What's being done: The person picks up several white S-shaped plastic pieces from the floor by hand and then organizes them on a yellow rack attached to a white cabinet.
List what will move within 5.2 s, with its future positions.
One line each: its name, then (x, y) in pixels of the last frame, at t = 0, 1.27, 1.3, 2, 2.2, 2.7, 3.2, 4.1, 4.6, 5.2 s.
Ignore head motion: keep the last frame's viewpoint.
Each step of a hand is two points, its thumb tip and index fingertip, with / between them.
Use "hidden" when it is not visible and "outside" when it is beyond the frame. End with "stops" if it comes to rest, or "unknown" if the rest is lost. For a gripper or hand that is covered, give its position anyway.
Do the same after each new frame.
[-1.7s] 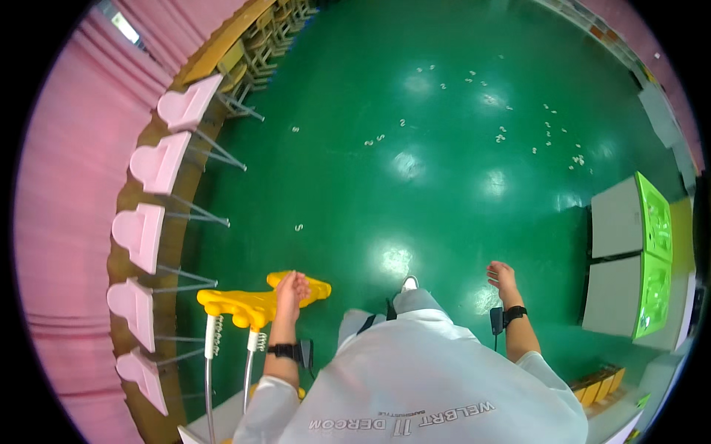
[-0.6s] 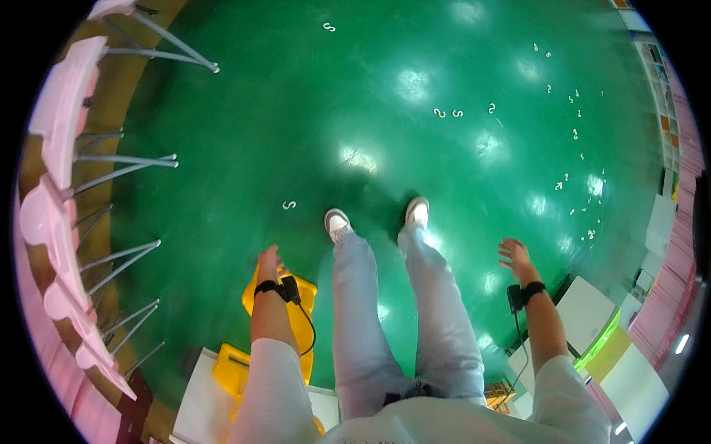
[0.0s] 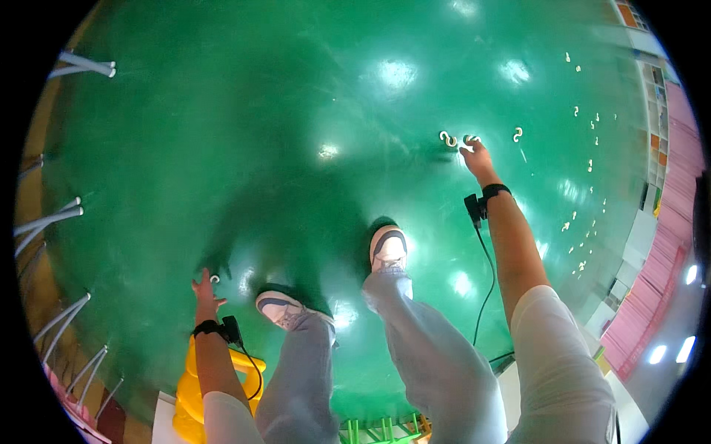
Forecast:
white S-shaped plastic hook: (214, 280) (216, 104) (214, 95) (257, 19) (239, 16) (303, 23) (450, 96) (631, 411) outside outside
white S-shaped plastic hook: outside outside outside (245, 6) (239, 9) (302, 23) (514, 3) (620, 391) outside outside
white S-shaped plastic hook: (448, 139) (496, 217) (498, 217) (507, 154) (501, 143) (499, 147) (583, 281) hidden outside outside
white S-shaped plastic hook: (471, 141) (494, 218) (496, 218) (507, 155) (501, 143) (502, 145) (595, 281) hidden hidden outside
white S-shaped plastic hook: (518, 134) (518, 134) (518, 134) (518, 134) (518, 134) (515, 136) (615, 280) hidden hidden outside
left hand: (204, 268)/(194, 281) (230, 84)/(214, 98) (233, 75)/(215, 88) (258, 13)/(240, 24) (238, 8)/(226, 17) (293, 21)/(286, 28) outside (626, 393)/(618, 404) outside outside
right hand: (459, 148)/(467, 143) (479, 227)/(487, 216) (483, 229)/(491, 219) (504, 158)/(512, 160) (497, 148)/(503, 152) (493, 157)/(493, 157) (562, 275)/(559, 276) outside outside outside

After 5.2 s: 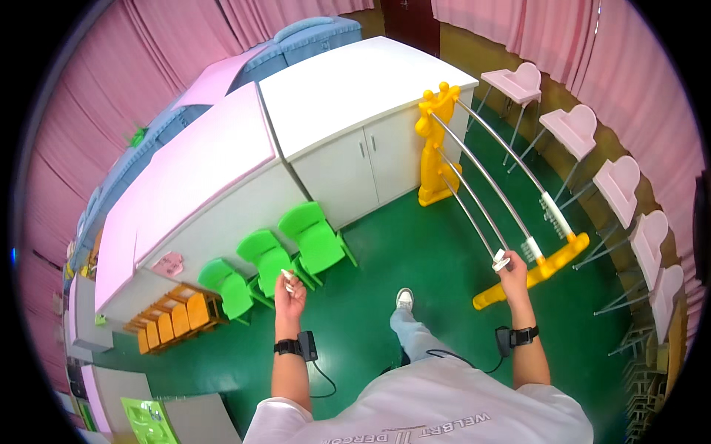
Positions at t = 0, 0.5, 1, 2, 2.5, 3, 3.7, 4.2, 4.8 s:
white S-shaped plastic hook: (290, 289) (301, 168) (338, 127) (383, 121) (411, 118) (477, 171) (510, 205) hidden hidden
white S-shaped plastic hook: (287, 274) (304, 142) (332, 111) hidden hidden hidden hidden hidden hidden
white S-shaped plastic hook: (500, 262) (395, 131) (355, 119) hidden hidden hidden hidden hidden hidden
white S-shaped plastic hook: (500, 262) (396, 133) (356, 120) hidden hidden (364, 96) stops
white S-shaped plastic hook: (499, 258) (393, 127) (354, 115) hidden hidden (366, 93) stops
left hand: (282, 274)/(289, 273) (299, 156)/(302, 158) (336, 122)/(333, 125) (355, 107)/(354, 112) (414, 115)/(410, 121) (474, 171)/(470, 176) (511, 202)/(505, 209) (493, 191)/(486, 194) (490, 181)/(481, 183)
right hand: (494, 264)/(496, 257) (401, 132)/(401, 130) (359, 117)/(361, 116) (351, 99)/(352, 100) (413, 118)/(413, 121) (467, 170)/(486, 168) (505, 205)/(515, 203) (522, 254)/(526, 255) (522, 260)/(529, 258)

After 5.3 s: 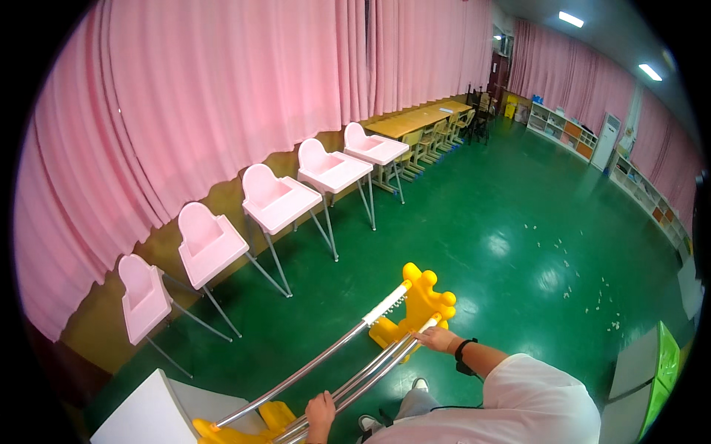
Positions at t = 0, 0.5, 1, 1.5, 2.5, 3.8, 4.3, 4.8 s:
left hand: (327, 393)/(326, 402) (313, 397)/(322, 404) outside outside outside (316, 407)/(311, 411) (291, 407)/(298, 414) (288, 416)/(284, 420)
right hand: (421, 343)/(416, 335) (427, 343)/(418, 334) (435, 328)/(425, 317) (471, 326)/(468, 315) outside (417, 344)/(418, 341) (409, 346)/(409, 342) (407, 348)/(406, 342)

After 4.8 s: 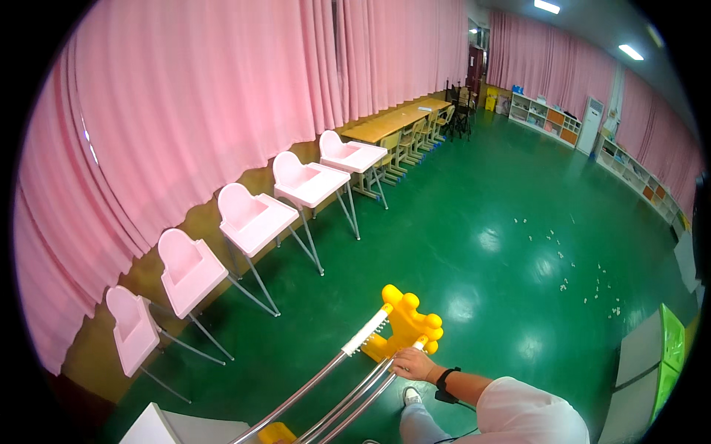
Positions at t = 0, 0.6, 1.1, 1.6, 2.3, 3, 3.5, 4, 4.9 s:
left hand: (281, 443)/outside (284, 440)/outside (279, 436)/(290, 442) (281, 432)/(293, 439) outside unknown
right hand: (396, 368)/(393, 362) (400, 364)/(399, 359) (403, 367)/(399, 357) (413, 368)/(404, 356) (409, 352)/(405, 346) (409, 384)/(394, 370) (365, 433)/(354, 425) outside outside

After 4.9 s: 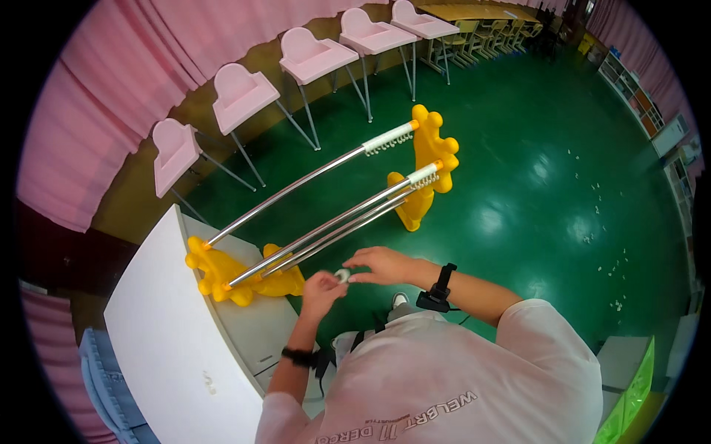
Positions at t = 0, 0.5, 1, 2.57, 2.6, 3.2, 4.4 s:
white S-shaped plastic hook: (342, 275) (402, 222) (404, 186) hidden hidden hidden hidden
white S-shaped plastic hook: (211, 386) (211, 386) (211, 386) (211, 386) (210, 386) (191, 380) (390, 194)
left hand: (341, 287)/(334, 285) (394, 239)/(389, 234) (309, 265)/(296, 237) (211, 359)/(203, 357) (211, 365)/(202, 364) (197, 378)/(198, 379) (346, 202)/(351, 207)
right hand: (357, 279)/(346, 263) (402, 224)/(399, 214) (405, 189)/(404, 185) (412, 211)/(408, 194) (408, 216)/(404, 200) (276, 279)/(265, 268) (392, 205)/(389, 194)

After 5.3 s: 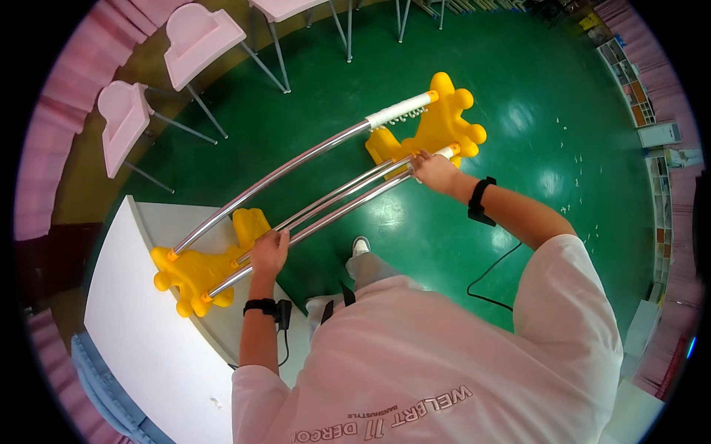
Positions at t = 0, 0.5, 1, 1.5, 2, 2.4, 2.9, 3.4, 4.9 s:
white S-shaped plastic hook: (212, 401) (212, 401) (212, 401) (212, 401) (208, 392) (242, 338) (356, 230) (407, 170) hidden
left hand: (285, 230)/(279, 241) (288, 231)/(282, 242) (289, 227)/(283, 240) (234, 346)/(227, 344) (215, 390)/(214, 388) (250, 323)/(247, 319) (353, 238)/(347, 233) (304, 224)/(296, 228) (304, 217)/(297, 229)
right hand: (420, 175)/(418, 164) (421, 178)/(413, 166) (419, 175)/(413, 161) (442, 157)/(422, 147) (306, 262)/(289, 254) (260, 323)/(254, 308) (354, 230)/(354, 215) (406, 173)/(405, 167) (413, 178)/(401, 166)

